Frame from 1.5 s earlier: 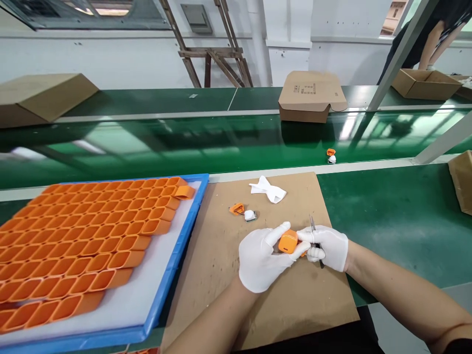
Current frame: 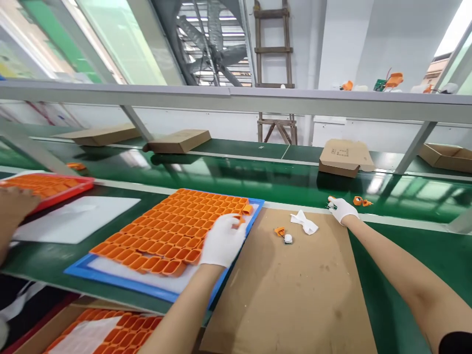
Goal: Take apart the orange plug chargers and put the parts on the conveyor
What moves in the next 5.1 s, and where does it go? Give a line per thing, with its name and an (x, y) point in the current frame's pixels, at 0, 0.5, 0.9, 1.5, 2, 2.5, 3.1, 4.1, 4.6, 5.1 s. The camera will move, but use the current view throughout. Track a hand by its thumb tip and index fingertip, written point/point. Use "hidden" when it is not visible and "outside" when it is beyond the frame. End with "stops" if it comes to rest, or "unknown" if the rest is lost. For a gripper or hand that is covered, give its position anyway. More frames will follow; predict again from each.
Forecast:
metal tweezers: hidden (348, 214) (347, 244) (343, 259) (339, 268) (346, 261) (352, 251) (344, 260) (355, 253) (354, 255)
orange charger shell: (240, 219) (307, 251) (311, 246) (317, 259) (315, 256) (315, 257) (313, 247) (312, 251) (315, 248) (316, 243)
circuit board with orange plug cap: (351, 215) (328, 224) (327, 239) (330, 254) (326, 260) (329, 253) (335, 249) (330, 252) (339, 244) (339, 245)
left hand: (257, 221)/(255, 225) (317, 239)/(317, 233) (327, 242)/(323, 235) (329, 242)/(325, 262) (334, 260)/(325, 264) (331, 245)/(324, 260) (320, 254)/(323, 237) (326, 257)/(326, 247) (320, 250)/(319, 228) (318, 250)/(321, 235)
right hand: (330, 207)/(332, 204) (332, 212)/(331, 222) (328, 247)/(323, 239) (330, 262)/(322, 256) (329, 270)/(317, 256) (331, 261)/(324, 248) (336, 249)/(332, 235) (333, 258)/(325, 245) (343, 252)/(336, 247) (345, 251)/(338, 250)

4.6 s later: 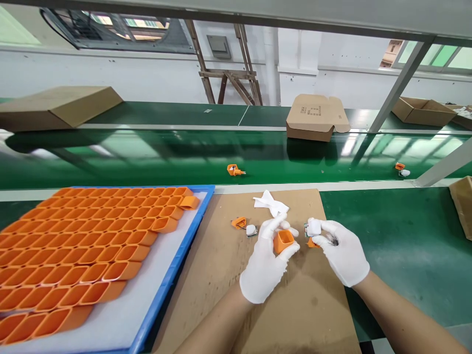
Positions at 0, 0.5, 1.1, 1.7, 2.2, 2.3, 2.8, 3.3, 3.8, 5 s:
metal tweezers: (331, 239) (330, 242) (331, 248) (320, 263) (316, 265) (320, 261) (331, 257) (333, 262) (324, 270) (333, 250)
orange charger shell: (283, 242) (283, 238) (285, 241) (290, 247) (292, 249) (288, 246) (289, 246) (289, 243) (292, 248) (299, 269)
circuit board with orange plug cap: (313, 230) (313, 232) (314, 232) (305, 244) (306, 246) (308, 241) (314, 236) (309, 244) (306, 248) (310, 270)
left hand: (290, 242)/(286, 216) (287, 245)/(288, 228) (293, 247)/(284, 234) (296, 251)/(295, 236) (294, 251)/(298, 236) (291, 250)/(297, 230) (295, 253)/(290, 220) (296, 250)/(293, 234) (297, 254)/(299, 238) (307, 279)/(309, 260)
right hand: (317, 239)/(309, 235) (319, 238)/(311, 240) (319, 239)/(309, 238) (318, 244)/(304, 231) (322, 244)/(307, 231) (325, 242)/(310, 228) (323, 240)/(316, 222) (315, 247)/(309, 231) (319, 249)/(307, 233) (310, 281)/(297, 270)

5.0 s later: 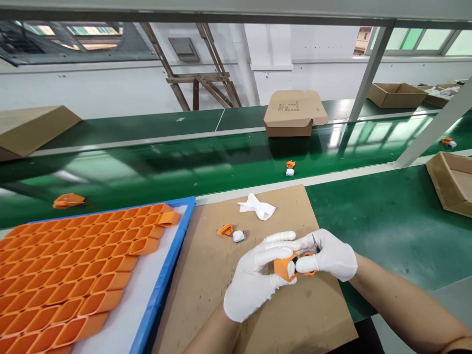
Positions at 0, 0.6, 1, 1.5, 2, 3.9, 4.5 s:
metal tweezers: (316, 243) (312, 249) (313, 256) (308, 255) (317, 245) (307, 253) (303, 259)
orange charger shell: (284, 267) (282, 258) (289, 258) (289, 251) (287, 263) (286, 255) (286, 261)
circuit board with orange plug cap: (294, 266) (291, 258) (298, 256) (299, 249) (304, 272) (301, 268) (294, 264)
left hand: (294, 275)/(292, 257) (291, 265)/(292, 246) (289, 259)/(296, 244) (290, 254)/(295, 237) (295, 270)/(296, 250) (291, 260)/(288, 238) (295, 261)/(293, 245)
right hand: (294, 277)/(282, 269) (295, 259)/(304, 275) (312, 265)/(314, 270) (306, 256)/(299, 253) (292, 264)/(295, 269) (285, 264)/(294, 258) (280, 257)/(288, 263)

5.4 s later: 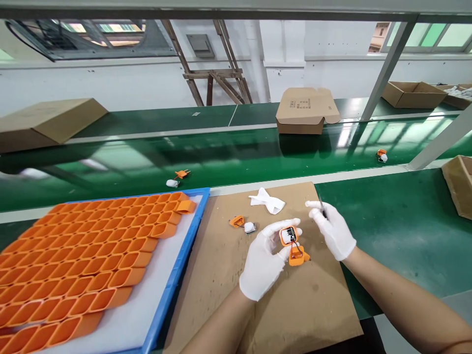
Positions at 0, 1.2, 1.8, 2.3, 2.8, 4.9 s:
metal tweezers: (323, 208) (318, 231) (312, 236) (307, 240) (321, 231) hidden
orange charger shell: (288, 236) (301, 238) (304, 238) (305, 238) (304, 239) hidden
circuit board with orange plug cap: (294, 249) (301, 253) (304, 254) (307, 256) (307, 256) hidden
left hand: (297, 242)/(293, 224) (292, 256)/(299, 230) (295, 258)/(303, 233) (293, 259)/(303, 232) (297, 256)/(303, 233) (119, 289)/(123, 295)
right hand: (311, 208)/(307, 208) (327, 240)/(308, 234) (326, 242)/(309, 239) (319, 238)/(308, 242) (317, 230)/(310, 232) (304, 158)/(308, 154)

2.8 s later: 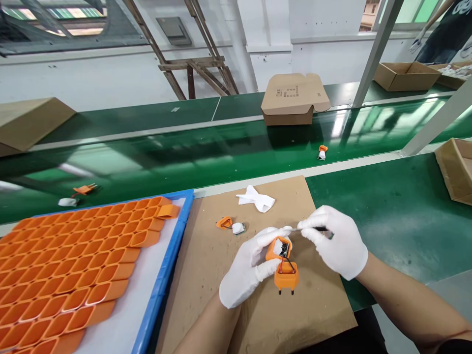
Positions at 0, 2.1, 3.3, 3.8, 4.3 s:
metal tweezers: (310, 229) hidden (292, 181) (307, 240) (309, 235)
orange charger shell: (279, 249) hidden (271, 160) stops
circuit board with orange plug cap: (285, 267) hidden (274, 170) stops
orange charger shell: hidden hidden (250, 244) (277, 254) (281, 256)
circuit board with orange plug cap: (322, 152) (322, 152) (276, 198) (293, 243) (297, 250)
left hand: (284, 258)/(292, 232) (96, 305)/(104, 310) (255, 219)/(262, 214) (289, 224)/(289, 245) (299, 233)/(293, 247)
right hand: (305, 228)/(298, 232) (293, 151)/(298, 146) (268, 192)/(272, 194) (299, 242)/(284, 235) (290, 253)/(283, 236)

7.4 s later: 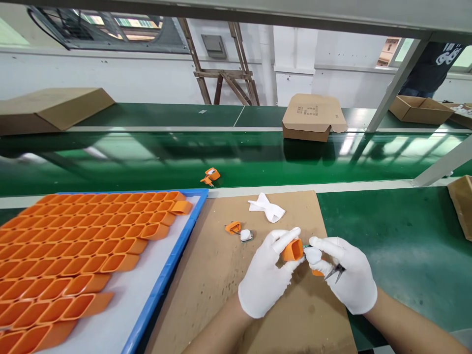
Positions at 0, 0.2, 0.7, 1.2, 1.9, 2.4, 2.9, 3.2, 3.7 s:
metal tweezers: (336, 271) (337, 271) (332, 275) (328, 277) (325, 278) (311, 286) (339, 251) (325, 265) (334, 267)
orange charger shell: (292, 251) (294, 253) (296, 257) (297, 258) (297, 261) (297, 259) (289, 245) (290, 251) (287, 253)
left hand: (292, 255)/(300, 231) (291, 257)/(303, 233) (293, 260)/(307, 235) (292, 260)/(308, 240) (291, 262)/(309, 246) (296, 264)/(310, 242) (301, 251)/(298, 235) (304, 256)/(297, 239) (304, 259)/(296, 240)
right hand: (318, 259)/(313, 241) (319, 258)/(313, 239) (321, 258)/(310, 239) (319, 256)/(311, 241) (325, 261)/(305, 247) (324, 266)/(303, 243) (316, 251)/(311, 239) (314, 260)/(308, 230) (311, 265)/(307, 239)

